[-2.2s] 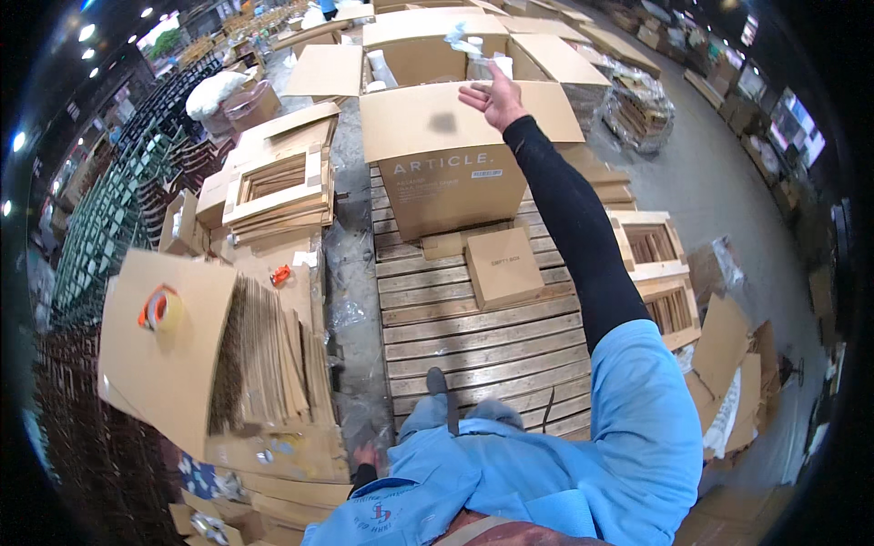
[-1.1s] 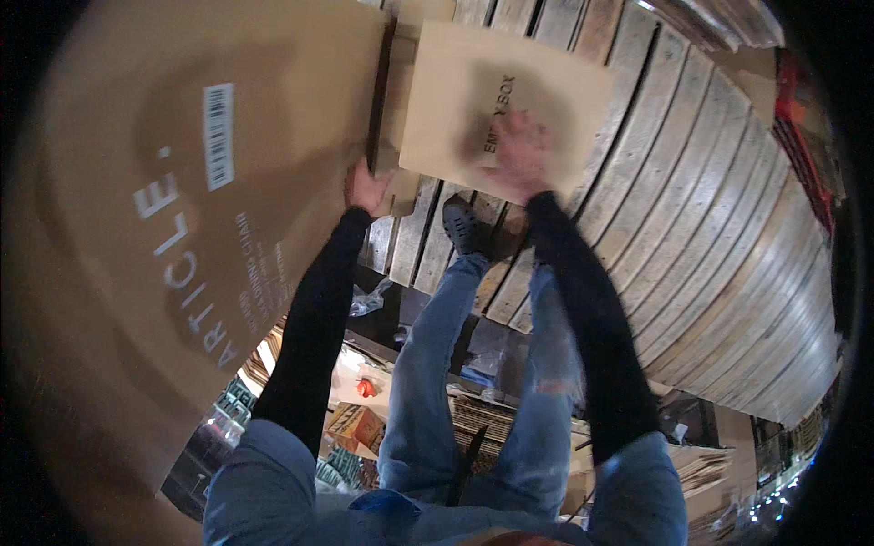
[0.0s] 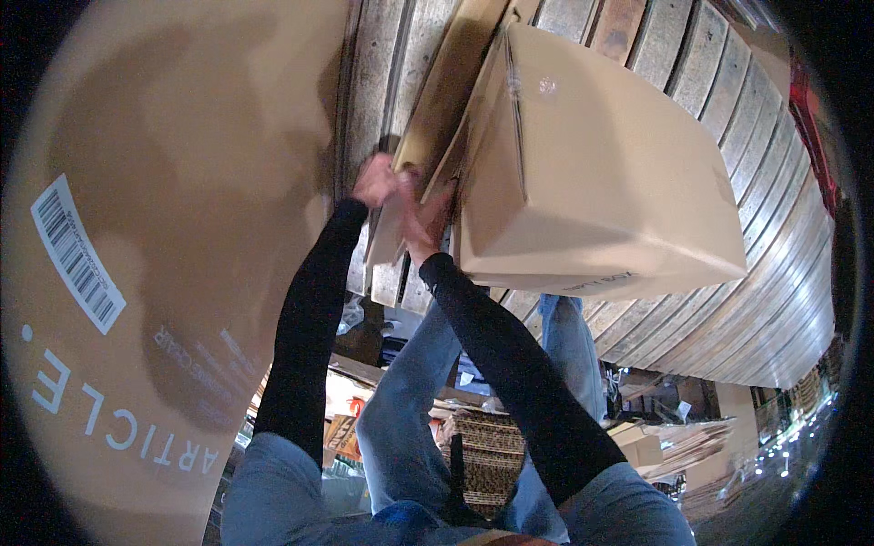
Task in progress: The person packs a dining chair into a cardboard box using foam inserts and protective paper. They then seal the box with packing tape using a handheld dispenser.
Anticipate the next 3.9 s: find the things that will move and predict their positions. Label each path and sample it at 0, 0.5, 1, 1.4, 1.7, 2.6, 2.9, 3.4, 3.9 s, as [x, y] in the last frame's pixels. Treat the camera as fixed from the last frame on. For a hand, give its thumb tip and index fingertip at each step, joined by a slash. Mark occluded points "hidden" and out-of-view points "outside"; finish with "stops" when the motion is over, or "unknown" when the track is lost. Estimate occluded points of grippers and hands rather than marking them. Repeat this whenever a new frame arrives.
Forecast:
long folded cardboard insert with cutouts: [437, 109] [315, 110] hidden hidden hidden hidden hidden hidden hidden
long folded cardboard insert with cutouts: [471, 109] [395, 82] hidden hidden hidden hidden hidden hidden hidden
left hand: [419, 174]/[410, 171] [350, 236]/[351, 224] outside/[572, 519] unknown
right hand: [402, 179]/[450, 172] [412, 186]/[417, 183] [753, 352]/[748, 332] unknown

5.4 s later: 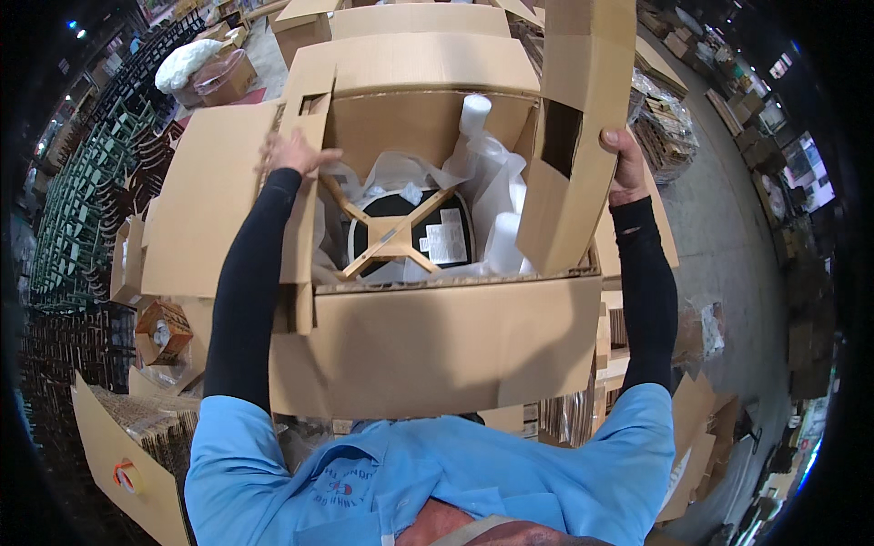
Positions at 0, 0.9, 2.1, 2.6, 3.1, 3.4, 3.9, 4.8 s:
long folded cardboard insert with cutouts: [300, 184] [257, 184] hidden [461, 347] [461, 347] [461, 347] [461, 347] [346, 353]
long folded cardboard insert with cutouts: [584, 96] [615, 111] [471, 96] [391, 144] [356, 136] [357, 136] [401, 128] [411, 144]
left hand: [332, 157]/[292, 127] [256, 206]/[237, 164] [496, 139]/[481, 118] [411, 171]/[387, 162] [293, 144]/[288, 162] [306, 143]/[292, 159] [351, 122]/[327, 125] [264, 421]/[225, 422]
right hand: [604, 130]/[575, 102] [639, 127]/[610, 96] [507, 125]/[492, 90] [479, 136]/[452, 99] [380, 139]/[351, 109] [390, 144]/[359, 116] [386, 152]/[358, 119] [497, 369]/[491, 353]

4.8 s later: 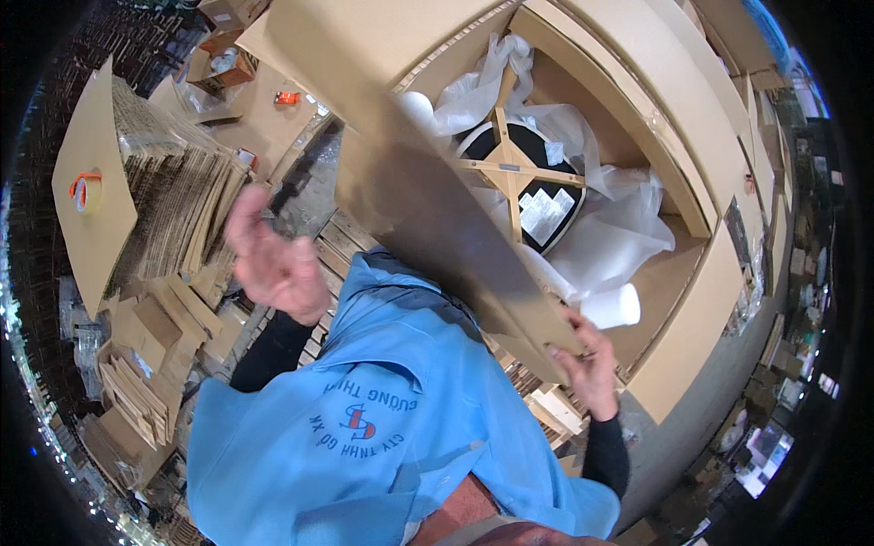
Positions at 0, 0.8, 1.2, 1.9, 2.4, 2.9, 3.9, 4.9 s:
long folded cardboard insert with cutouts: [430, 218] [402, 229] [534, 238] [583, 241] [582, 259] [726, 405] [622, 359] [693, 319]
left hand: [325, 242]/[274, 213] [324, 232]/[422, 143] [512, 269]/[576, 195] [557, 352]/[587, 232] [565, 292]/[575, 225] [614, 321]/[641, 286] [564, 313]/[588, 332] [566, 346]/[599, 337]
right hand: [547, 352]/[555, 336] [501, 358]/[498, 266] [550, 347]/[501, 294] [576, 363]/[514, 299] [535, 366]/[558, 286] [675, 432]/[689, 403] [633, 394]/[632, 368] [663, 387]/[674, 369]

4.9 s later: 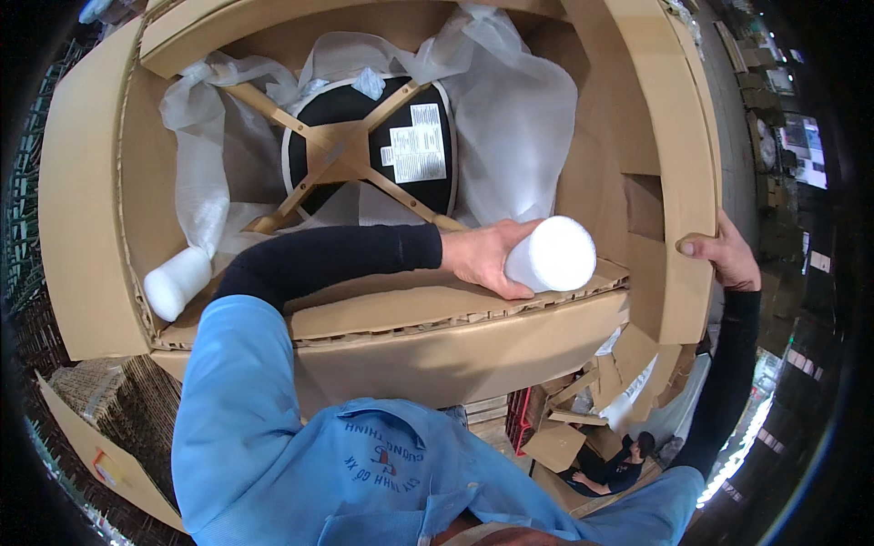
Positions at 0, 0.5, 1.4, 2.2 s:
long folded cardboard insert with cutouts: [662, 123] [629, 104] [629, 104] [663, 164]
left hand: [530, 298]/[564, 249] [526, 311]/[563, 283] [483, 278]/[538, 225] [667, 142]/[589, 97]
right hand: [688, 247]/[685, 199] [535, 287]/[532, 258] [543, 238]/[581, 195] [660, 236]/[667, 181]

